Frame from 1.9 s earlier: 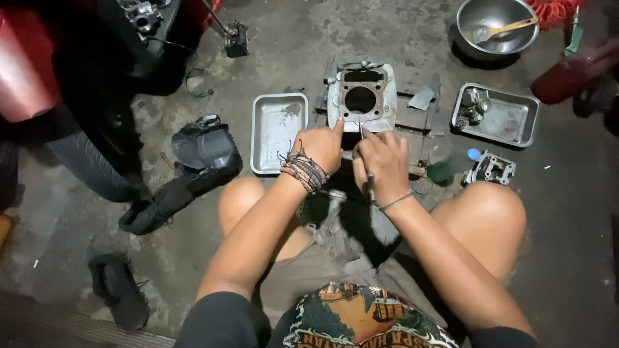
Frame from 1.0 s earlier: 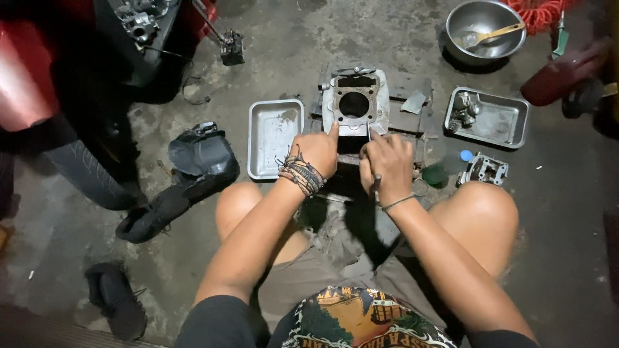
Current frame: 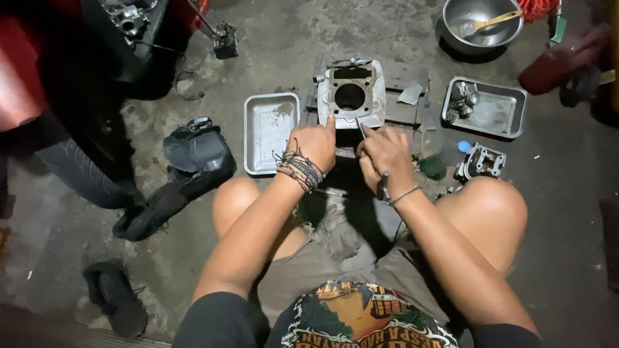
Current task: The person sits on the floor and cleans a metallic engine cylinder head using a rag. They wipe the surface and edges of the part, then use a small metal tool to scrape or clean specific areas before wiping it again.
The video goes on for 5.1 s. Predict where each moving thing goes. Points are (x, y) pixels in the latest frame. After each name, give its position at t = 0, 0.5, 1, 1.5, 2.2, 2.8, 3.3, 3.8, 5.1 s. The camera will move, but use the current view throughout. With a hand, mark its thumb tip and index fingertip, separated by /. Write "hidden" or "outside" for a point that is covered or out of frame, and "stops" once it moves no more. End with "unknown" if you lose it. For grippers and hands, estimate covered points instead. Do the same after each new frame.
thin metal scraper tool: (376, 162) (389, 163) (384, 161) (378, 162) (362, 168) (375, 166) (376, 168) (372, 169) (367, 173)
left hand: (330, 147)/(327, 117) (331, 148)/(327, 117) (337, 146)/(340, 115) (337, 147)/(342, 116) (338, 147)/(342, 117) (340, 149)/(343, 119) (341, 147)/(343, 119) (335, 148)/(336, 118) (339, 149)/(338, 120)

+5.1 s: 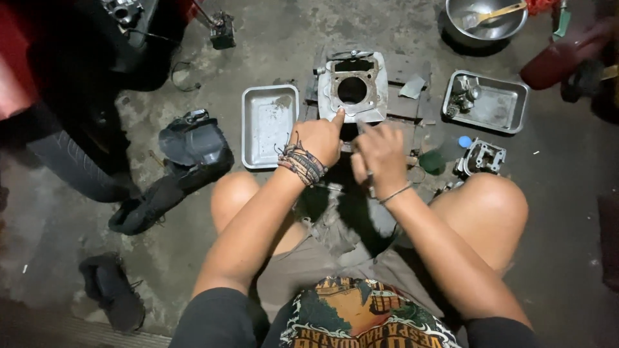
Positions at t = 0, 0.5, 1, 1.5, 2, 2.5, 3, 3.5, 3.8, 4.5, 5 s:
thin metal scraper tool: (368, 166) (374, 166) (383, 163) (367, 169) (367, 168) (365, 169) (370, 166) (394, 192) (360, 194) (354, 196) hidden
small cleaning brush: (332, 188) (332, 188) (332, 188) (332, 188) (332, 188) (332, 188) (332, 188) (332, 188) (332, 188) (338, 181) (342, 178)
left hand: (339, 142)/(338, 113) (338, 140)/(340, 111) (339, 142)/(340, 112) (339, 143)/(341, 112) (337, 143)/(339, 113) (337, 142)/(340, 114) (336, 145)/(340, 116) (327, 168)/(323, 160) (335, 201)/(330, 197) (336, 192)/(336, 192) (334, 194)/(332, 198)
right hand: (356, 153)/(357, 149) (362, 149)/(366, 148) (370, 150)/(373, 148) (353, 154)/(355, 152) (353, 157)/(355, 155) (350, 154)/(356, 153) (359, 151)/(359, 146) (372, 188)/(376, 194) (368, 199)/(375, 203) (359, 198)/(364, 191) (358, 195)/(366, 199)

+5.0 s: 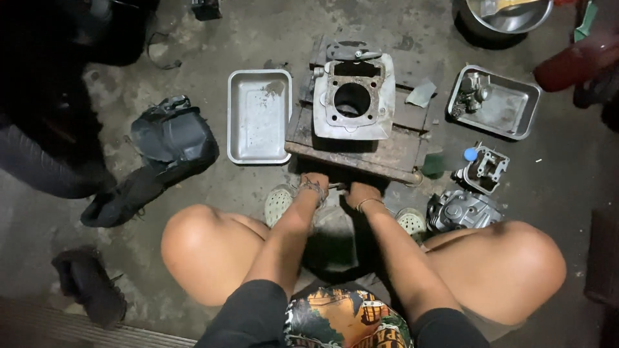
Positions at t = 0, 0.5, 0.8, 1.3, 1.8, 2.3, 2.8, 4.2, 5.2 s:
small cleaning brush: (331, 186) (337, 193) (357, 192) (362, 169) (372, 160) (372, 174) (362, 176) (386, 154) (371, 169)
left hand: (322, 189)/(320, 192) (330, 181)/(331, 182) (337, 171)/(329, 159) (327, 120)/(326, 104) (329, 113)/(322, 94) (327, 112)/(323, 97) (326, 116)/(322, 101) (328, 113)/(323, 99) (323, 116)/(320, 98)
right hand: (347, 193)/(354, 196) (337, 179)/(338, 174) (363, 150)/(359, 142) (381, 135)/(364, 120) (397, 130)/(389, 119) (393, 137)/(383, 125) (379, 132)/(362, 121) (406, 127)/(390, 114) (376, 129)/(360, 118)

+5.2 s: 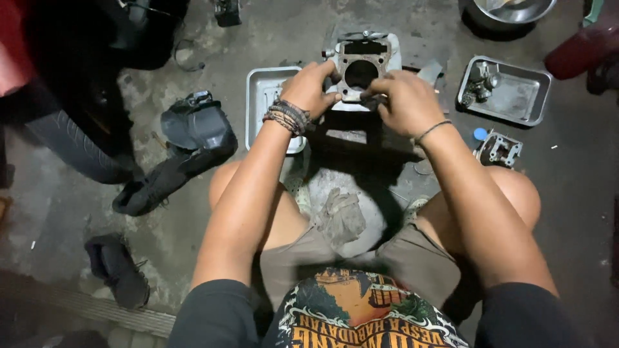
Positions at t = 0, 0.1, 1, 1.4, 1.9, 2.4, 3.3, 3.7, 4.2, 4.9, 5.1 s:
small cleaning brush: (368, 96) (382, 95) (402, 90) (399, 88) (381, 90) (361, 91) (383, 92) (382, 93) (392, 87) (381, 96) (393, 95)
right hand: (387, 106)/(371, 96) (399, 101)/(383, 92) (427, 96)/(410, 87) (422, 95)/(407, 84) (398, 98)/(384, 88) (378, 100)/(368, 92) (403, 103)/(384, 91) (396, 103)/(385, 94) (409, 95)/(400, 88) (395, 103)/(385, 98) (407, 103)/(397, 98)

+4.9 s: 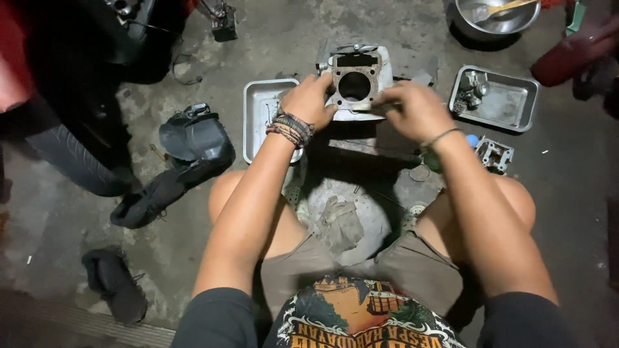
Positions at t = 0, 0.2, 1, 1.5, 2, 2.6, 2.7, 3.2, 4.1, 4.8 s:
small cleaning brush: (377, 106) (389, 105) (376, 102) (362, 101) (374, 103) (419, 93) (433, 109) (400, 136) (429, 133) (429, 133)
grey-brown rag: (339, 223) (339, 223) (339, 223) (339, 223) (339, 223) (339, 223) (339, 223) (354, 221) (368, 189) (368, 165)
left hand: (333, 107)/(328, 93) (333, 108)/(328, 93) (336, 106)/(329, 92) (335, 105)/(329, 91) (336, 106)/(330, 90) (304, 114)/(290, 101) (309, 150)/(293, 147) (350, 204)/(346, 201) (360, 168)/(358, 161) (349, 106)/(353, 111)
right hand: (391, 113)/(381, 109) (402, 112)/(393, 108) (391, 109)/(381, 105) (379, 110)/(369, 103) (387, 112)/(377, 104) (434, 102)/(421, 92) (453, 115)/(437, 107) (412, 141)/(409, 127) (379, 168)/(384, 163) (385, 129)/(386, 125)

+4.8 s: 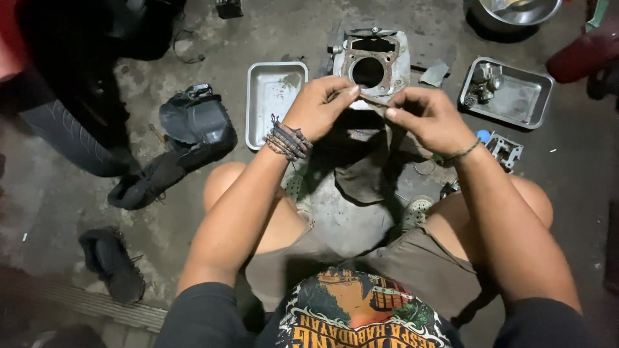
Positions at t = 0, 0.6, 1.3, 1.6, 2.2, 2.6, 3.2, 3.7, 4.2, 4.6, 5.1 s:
grey-brown rag: (372, 155) (391, 135) (388, 136) (386, 136) (419, 131) (391, 100) (385, 100) (384, 103) (387, 101) (382, 98) (376, 98)
left hand: (354, 91)/(358, 97) (372, 135)/(373, 130) (362, 111)/(367, 108) (365, 118)/(371, 104) (375, 132)/(376, 120) (341, 86)/(315, 67) (347, 85)/(335, 81) (348, 84)/(333, 75) (346, 86)/(331, 76) stops
right hand: (390, 118)/(391, 114) (448, 74)/(437, 80) (426, 111)/(423, 107) (413, 104)/(398, 115) (448, 104)/(452, 64) (393, 117)/(393, 105) (386, 122)/(383, 107) (389, 122)/(392, 113) (392, 117)/(390, 107) (379, 122)/(384, 111) (370, 118)/(375, 118)

